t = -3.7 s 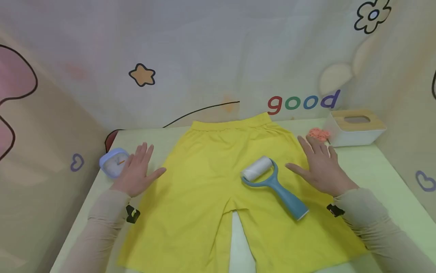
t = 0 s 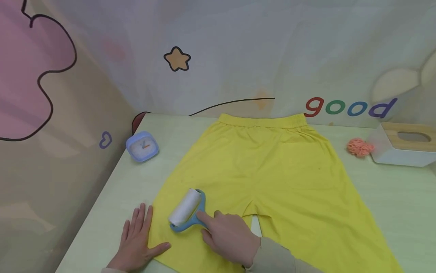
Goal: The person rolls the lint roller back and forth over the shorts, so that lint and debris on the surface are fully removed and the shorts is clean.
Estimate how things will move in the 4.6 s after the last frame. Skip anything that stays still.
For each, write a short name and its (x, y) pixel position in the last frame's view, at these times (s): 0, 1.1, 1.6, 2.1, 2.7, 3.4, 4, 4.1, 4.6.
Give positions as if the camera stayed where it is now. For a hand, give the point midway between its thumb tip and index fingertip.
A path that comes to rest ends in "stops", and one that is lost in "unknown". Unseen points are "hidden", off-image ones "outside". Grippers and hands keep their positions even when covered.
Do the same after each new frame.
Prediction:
blue-handled lint roller: (190, 212) (198, 218) (220, 232) (206, 219) (194, 190) (211, 200) (223, 209) (221, 207) (208, 198)
right hand: (206, 219) (215, 226) (235, 238) (220, 223) (208, 195) (226, 206) (237, 212) (235, 210) (223, 202)

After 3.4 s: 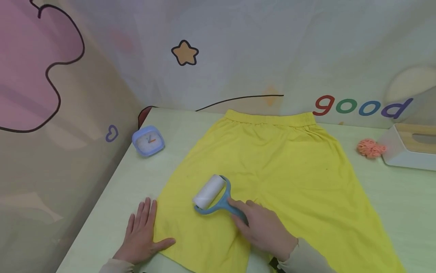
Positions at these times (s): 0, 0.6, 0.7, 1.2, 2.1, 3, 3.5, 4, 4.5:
blue-handled lint roller: (216, 197) (229, 207) (227, 205) (214, 195) (203, 185) (225, 195) (210, 168) (204, 161) (234, 179)
right hand: (231, 204) (243, 210) (241, 209) (228, 200) (218, 186) (238, 196) (223, 174) (218, 166) (248, 184)

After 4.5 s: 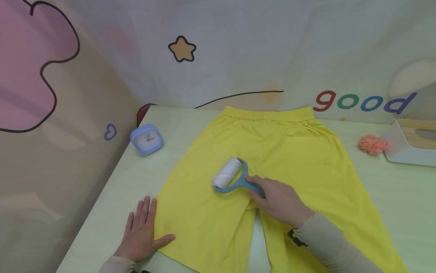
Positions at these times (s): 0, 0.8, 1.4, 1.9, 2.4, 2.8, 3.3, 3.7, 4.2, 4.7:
blue-handled lint roller: (234, 177) (238, 179) (253, 191) (235, 155) (219, 137) (213, 131) (214, 131) (226, 138) (231, 139) (231, 132)
right hand: (248, 182) (251, 183) (266, 190) (247, 160) (231, 144) (223, 137) (224, 135) (237, 141) (243, 143) (242, 138)

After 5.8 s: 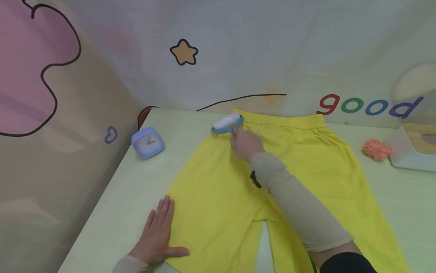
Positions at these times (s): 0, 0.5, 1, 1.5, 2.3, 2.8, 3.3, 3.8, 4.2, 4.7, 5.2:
blue-handled lint roller: (228, 125) (258, 156) (253, 147) (244, 133) (243, 123) (272, 170) (270, 174) (257, 144) (252, 131) (248, 124) (275, 134)
right hand: (235, 130) (264, 162) (260, 153) (250, 137) (250, 128) (279, 176) (276, 181) (263, 151) (256, 137) (254, 129) (284, 147)

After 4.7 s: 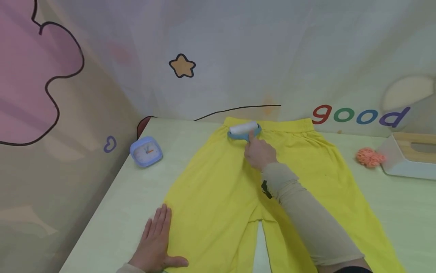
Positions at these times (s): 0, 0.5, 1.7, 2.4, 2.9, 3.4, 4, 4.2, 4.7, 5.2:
blue-handled lint roller: (245, 132) (269, 142) (278, 167) (263, 139) (261, 134) (299, 173) (303, 184) (297, 173) (283, 149) (278, 137)
right hand: (250, 137) (278, 154) (285, 177) (269, 149) (265, 142) (304, 179) (309, 189) (303, 179) (290, 154) (282, 145)

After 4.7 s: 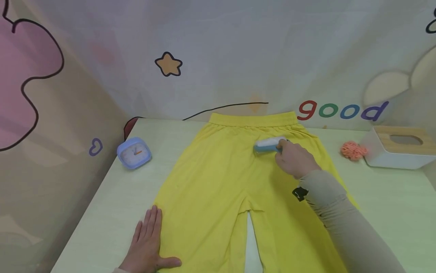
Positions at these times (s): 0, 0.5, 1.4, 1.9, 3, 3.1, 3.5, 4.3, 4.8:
blue-handled lint roller: (271, 146) (266, 134) (281, 137) (324, 188) (288, 136) (287, 136) (286, 134) (288, 134) (274, 179)
right hand: (278, 150) (269, 141) (286, 146) (327, 192) (293, 142) (292, 141) (291, 140) (291, 141) (281, 184)

